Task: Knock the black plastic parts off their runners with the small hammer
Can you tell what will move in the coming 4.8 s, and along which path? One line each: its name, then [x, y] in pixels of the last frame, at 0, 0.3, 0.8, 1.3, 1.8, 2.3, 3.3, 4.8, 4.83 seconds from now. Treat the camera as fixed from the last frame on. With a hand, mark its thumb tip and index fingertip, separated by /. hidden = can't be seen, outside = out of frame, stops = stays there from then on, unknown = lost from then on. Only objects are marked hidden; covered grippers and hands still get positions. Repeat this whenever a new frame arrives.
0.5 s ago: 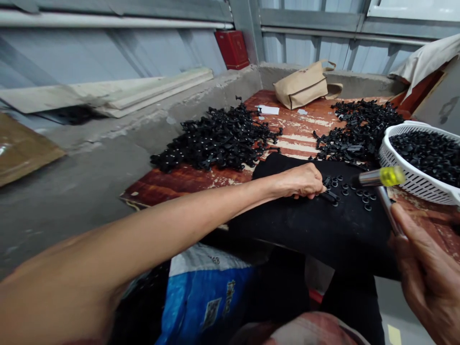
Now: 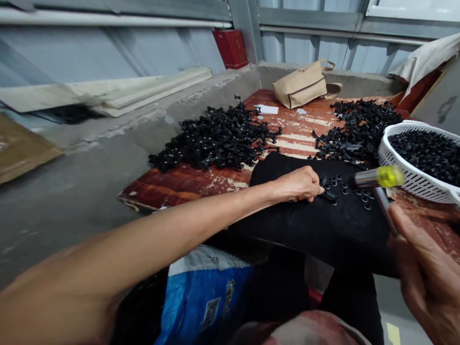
small hammer with yellow and black tips: [368, 207] [357, 205] [383, 223] [385, 221] [383, 221] [368, 197] [349, 183] [412, 228] [410, 227]
black plastic runner with parts: [326, 196] [325, 194] [320, 200] [321, 199] [321, 200] [320, 200] [322, 201] [321, 230] [325, 235]
left hand: [322, 193]/[314, 199] [320, 192]/[313, 199] [317, 187]/[308, 193] [320, 186]/[310, 193] [319, 186]/[309, 193] [319, 187]/[309, 193] [318, 189]/[309, 196] [314, 223]/[318, 224] [318, 227]/[323, 228]

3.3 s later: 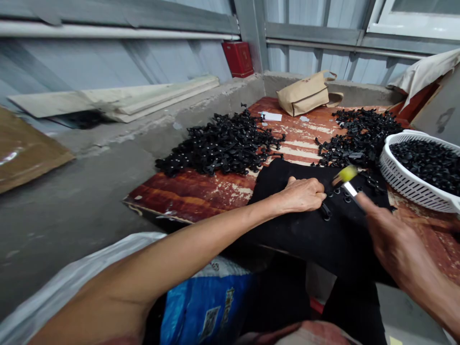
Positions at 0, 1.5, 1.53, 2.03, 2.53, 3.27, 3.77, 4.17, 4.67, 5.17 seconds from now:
small hammer with yellow and black tips: [352, 192] [416, 238] [413, 236] [411, 237] [416, 242] hidden hidden hidden [420, 242] [421, 244]
black plastic runner with parts: [324, 208] [323, 238] [326, 243] [356, 272] [351, 271] [316, 188] [299, 151] stops
black plastic runner with parts: hidden hidden hidden hidden hidden hidden [386, 180] [400, 246] [388, 246] [328, 191]
left hand: [322, 196]/[313, 204] [319, 231]/[324, 232] [323, 236]/[328, 237] [365, 265]/[367, 264] [362, 267]/[365, 265] [333, 158]/[343, 151] [372, 177]/[376, 179] [376, 242]/[380, 234] [402, 245]/[377, 238] [334, 188]/[325, 188]
right hand: [371, 222]/[361, 191] [407, 252]/[397, 239] [405, 251]/[395, 242] [398, 248]/[389, 250] [399, 253]/[394, 253] unknown

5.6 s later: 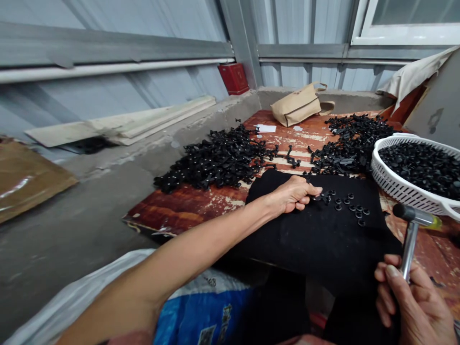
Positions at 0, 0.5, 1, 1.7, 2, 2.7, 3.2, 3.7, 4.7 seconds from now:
small hammer with yellow and black tips: [408, 252] [407, 252] [406, 253] [407, 252] [407, 253] [407, 253] [407, 254] [407, 254] [376, 226]
left hand: [322, 192]/[312, 191] [332, 205]/[333, 199] [334, 207]/[325, 207] [325, 198]/[313, 195] [320, 198]/[311, 196] stops
right hand: [386, 266]/[385, 259] [387, 268]/[386, 261] [386, 262]/[385, 261] [386, 264]/[384, 261] [385, 262]/[385, 261] [384, 268]/[385, 261] [383, 267]/[384, 261] [382, 269]/[384, 262] [377, 254]/[378, 222]

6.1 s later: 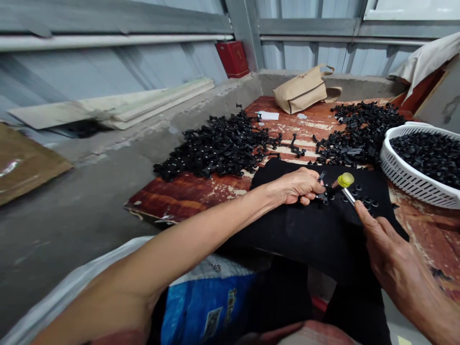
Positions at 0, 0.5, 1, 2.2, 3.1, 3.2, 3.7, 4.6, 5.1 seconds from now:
small hammer with yellow and black tips: [351, 198] [357, 197] [349, 195] [389, 213] [393, 214] stops
black plastic runner with parts: [321, 194] [322, 194] [320, 193] [318, 198] stops
left hand: [324, 192]/[319, 184] [322, 194]/[315, 185] [322, 194]/[316, 186] [318, 193]/[324, 199] [325, 190]/[323, 190] stops
right hand: [377, 241]/[359, 202] [384, 240]/[368, 199] [378, 238]/[363, 200] [391, 234]/[388, 210] [395, 234]/[393, 208] stops

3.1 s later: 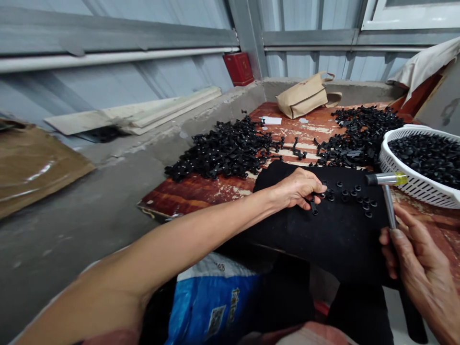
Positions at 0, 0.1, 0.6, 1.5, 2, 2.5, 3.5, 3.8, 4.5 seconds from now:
small hammer with yellow and black tips: [390, 212] [390, 212] [390, 212] [390, 211] [390, 211] [390, 211] [350, 197] [355, 193] [350, 191]
right hand: [391, 230]/[391, 206] [391, 230]/[391, 206] [392, 231]/[391, 207] [391, 231]/[392, 207] [392, 232]/[393, 206] [392, 231]/[393, 206] [381, 234]/[367, 198] [383, 237]/[368, 201] [383, 232]/[367, 196]

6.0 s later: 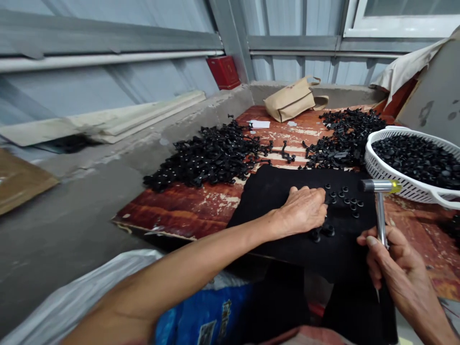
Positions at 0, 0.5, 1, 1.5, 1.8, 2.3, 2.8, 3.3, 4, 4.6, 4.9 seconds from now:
small hammer with yellow and black tips: [381, 221] [386, 222] [384, 220] [384, 221] [384, 220] [384, 220] [384, 220] [381, 217] [362, 199] [358, 200] [369, 196]
black plastic runner with parts: [322, 227] [325, 214] [325, 215] [325, 215] [325, 215] [325, 215] [325, 215] [324, 217] stops
left hand: [324, 206]/[320, 209] [329, 197]/[328, 202] [329, 197]/[327, 201] [328, 197]/[326, 201] [329, 197]/[326, 202] [329, 196]/[326, 203] [329, 196]/[326, 201] [328, 198]/[326, 203] stops
right hand: [370, 235]/[365, 239] [374, 236]/[371, 238] [372, 236]/[370, 237] [372, 236]/[370, 237] [371, 236]/[370, 235] [371, 236]/[369, 235] [372, 237]/[370, 235] [376, 235]/[369, 225] [384, 243]/[372, 207] stops

